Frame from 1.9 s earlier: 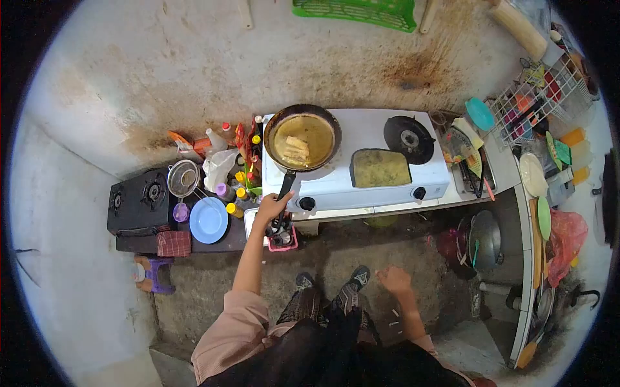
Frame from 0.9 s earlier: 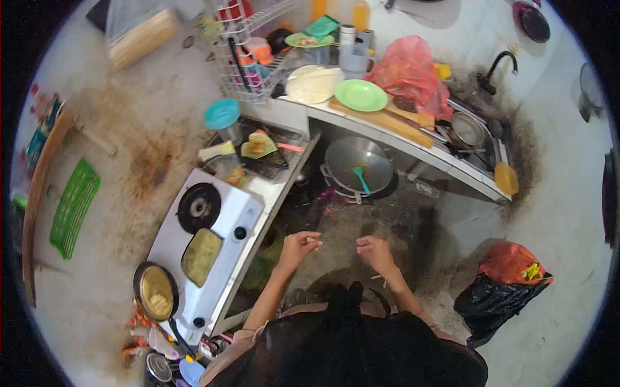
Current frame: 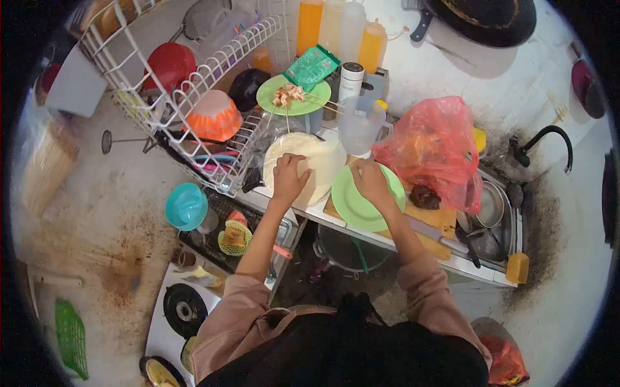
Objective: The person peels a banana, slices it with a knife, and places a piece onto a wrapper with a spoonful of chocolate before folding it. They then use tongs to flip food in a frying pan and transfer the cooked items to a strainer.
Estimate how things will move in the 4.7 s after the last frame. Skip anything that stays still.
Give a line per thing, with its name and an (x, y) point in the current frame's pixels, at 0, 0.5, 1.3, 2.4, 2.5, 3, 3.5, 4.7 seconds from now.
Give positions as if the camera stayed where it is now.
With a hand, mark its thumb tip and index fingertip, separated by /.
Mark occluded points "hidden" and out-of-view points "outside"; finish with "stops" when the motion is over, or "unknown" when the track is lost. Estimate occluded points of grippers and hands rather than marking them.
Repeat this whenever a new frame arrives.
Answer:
large kitchen knife: (436, 235) (436, 235) (436, 235) (491, 265) (506, 210) (474, 127) (475, 146) (486, 166)
pink plastic bag of bananas: (434, 150) (434, 150) (434, 150) (443, 154) (440, 160) (420, 149) (420, 161) (417, 154)
thin round pastry wrapper: (310, 166) (315, 165) (368, 196) (377, 200) stops
left hand: (308, 171)/(304, 160) (307, 163)/(298, 159) (350, 182)/(341, 187) (453, 165)/(452, 159) (441, 172)/(439, 163) (422, 144)/(412, 137) (432, 168)/(423, 160) (420, 152)/(418, 151)
right hand: (351, 168)/(355, 168) (336, 147)/(338, 148) (389, 171)/(391, 169) (489, 263)/(492, 260) (493, 245)/(489, 241) (474, 159)/(468, 162) (474, 167)/(469, 167) (498, 183)/(497, 189)

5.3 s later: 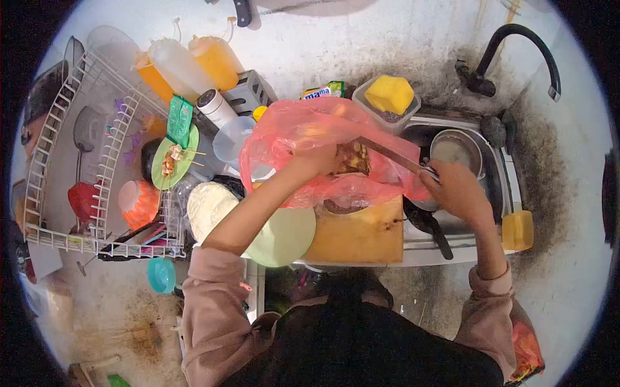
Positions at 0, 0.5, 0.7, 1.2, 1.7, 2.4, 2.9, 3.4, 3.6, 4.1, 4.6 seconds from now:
large kitchen knife: (399, 160) (394, 151) (395, 141) (414, 169) (398, 195) (405, 158) (422, 192) (414, 202) (396, 201) (394, 190) (386, 186)
pink plastic bag of bananas: (320, 150) (328, 150) (322, 150) (323, 152) (339, 153) (337, 157) (334, 154) (341, 160) stops
left hand: (342, 158)/(344, 141) (336, 156)/(344, 135) (324, 155)/(322, 151) (331, 155)/(327, 152) (334, 137)/(334, 133) (330, 153)/(337, 137) (353, 172)/(366, 163) (359, 157)/(368, 140) (359, 167)/(364, 151) (358, 165)/(357, 150) (359, 161)/(346, 160)
right hand: (424, 173)/(433, 175) (418, 157)/(432, 159) (424, 147)/(431, 147) (446, 185)/(451, 183) (420, 214)/(428, 212) (434, 180)/(437, 189) (452, 223)/(452, 230) (436, 240)/(439, 245) (415, 237)/(421, 241) (416, 229)/(424, 233) (406, 221)/(410, 221)

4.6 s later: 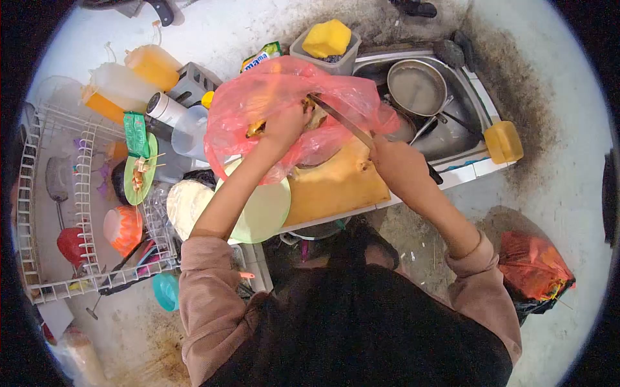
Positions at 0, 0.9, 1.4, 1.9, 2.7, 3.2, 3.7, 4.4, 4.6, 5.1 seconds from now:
large kitchen knife: (347, 124) (397, 197) (401, 200) (389, 208) (384, 205) (425, 205) (468, 303) (510, 363) (516, 357) (506, 322)
small ripe banana: (308, 108) (342, 181) (342, 183) (340, 190) (325, 178) (315, 182) stops
black plastic trash bag: (531, 303) (531, 303) (531, 303) (531, 303) (531, 303) (531, 303) (531, 303) (531, 303) (531, 328) (530, 306)
left hand: (312, 109)/(300, 113) (347, 189)/(340, 177) (347, 196)/(339, 178) (343, 196)/(340, 178) (329, 183)/(323, 168) (356, 171)/(352, 163) (451, 279)/(453, 274) (552, 304)/(554, 302) (547, 303)/(551, 301) (528, 323)/(530, 314)
right hand: (376, 150)/(382, 150) (425, 234)/(432, 238) (427, 234)/(433, 236) (416, 239)/(424, 241) (418, 231)/(424, 235) (450, 245)/(453, 250) (455, 341)/(447, 344) (492, 386)/outside (498, 383)/(490, 385) (499, 359)/(493, 357)

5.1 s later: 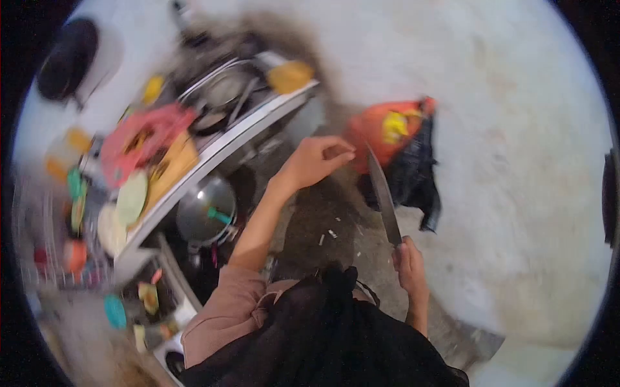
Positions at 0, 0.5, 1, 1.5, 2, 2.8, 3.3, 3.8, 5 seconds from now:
large kitchen knife: (385, 203) (221, 156) (188, 160) (169, 163) (175, 152) stops
small ripe banana: (161, 172) (160, 169) (155, 187) (176, 205) (178, 208) (181, 203) (170, 197) (171, 192) (253, 170)
left hand: (348, 159)/(348, 151) (162, 169)/(156, 165) (146, 184)/(150, 187) (168, 202)/(171, 204) (173, 204)/(164, 210) (178, 200)/(166, 205) (169, 190)/(157, 194) (168, 184)/(156, 187) (239, 163)/(250, 161)
right hand: (400, 244)/(398, 249) (231, 158)/(235, 147) (192, 150)/(190, 142) (168, 155)/(163, 150) (162, 197)/(165, 202) (170, 195)/(169, 198) (157, 178)/(158, 185) (161, 175)/(158, 179) (256, 154)/(257, 151)

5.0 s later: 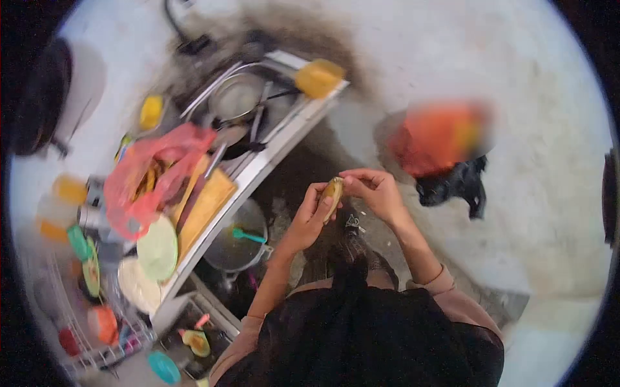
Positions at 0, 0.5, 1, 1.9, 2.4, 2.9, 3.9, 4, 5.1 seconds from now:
small ripe banana: (331, 196) (454, 218) (460, 184) (431, 188) (430, 189) (433, 193) (486, 207) (486, 207) (431, 195)
strip of banana peel: hidden hidden (486, 205) (496, 164) (491, 176) hidden hidden hidden hidden
black plastic trash bag: (453, 184) (453, 184) (453, 184) (453, 184) (453, 184) (469, 162) (534, 183) stops
left hand: (329, 196)/(335, 189) (455, 223)/(455, 215) (454, 179)/(457, 169) (430, 185)/(424, 173) (428, 186)/(425, 175) (430, 190)/(427, 180) (483, 202)/(481, 200) (483, 202)/(481, 200) (427, 191)/(422, 182)
right hand: (347, 181)/(341, 176) (469, 217)/(463, 210) (504, 213)/(497, 210) (509, 167)/(507, 164) (503, 181)/(499, 180) (484, 168)/(481, 167) (499, 192)/(492, 199) (497, 192)/(491, 199) (522, 184)/(513, 191)

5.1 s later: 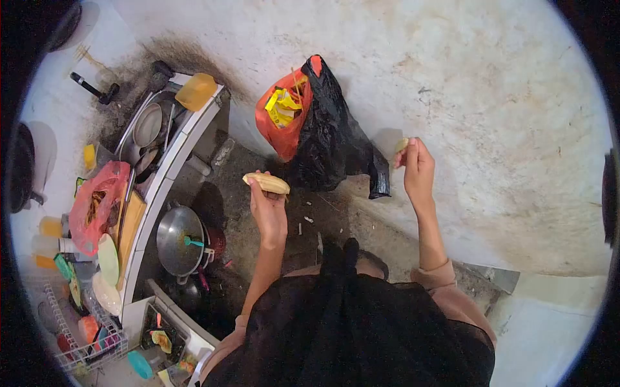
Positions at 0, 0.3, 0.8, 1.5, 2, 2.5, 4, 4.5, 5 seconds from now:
small ripe banana: (266, 183) (266, 189) (262, 192) (265, 192) (267, 193) (272, 191) (316, 226) (308, 222) (299, 222)
strip of banana peel: (401, 146) (365, 118) (356, 121) (357, 131) (351, 135) hidden hidden hidden hidden
strip of banana peel: hidden hidden hidden hidden hidden hidden (370, 168) (380, 147) (355, 118)
left hand: (249, 181)/(259, 171) (249, 187)/(258, 176) (245, 189)/(254, 178) (248, 189)/(257, 178) (251, 190)/(258, 179) (258, 188)/(267, 176) (312, 211)/(332, 209) (302, 208)/(319, 205) (292, 208)/(308, 204)
right hand: (412, 140)/(401, 153) (384, 114)/(364, 118) (361, 131)/(365, 137) (368, 141)/(372, 136) (356, 147)/(354, 143) (384, 163)/(383, 159) (393, 162)/(384, 165) (388, 143)/(387, 140) (372, 114)/(371, 112)

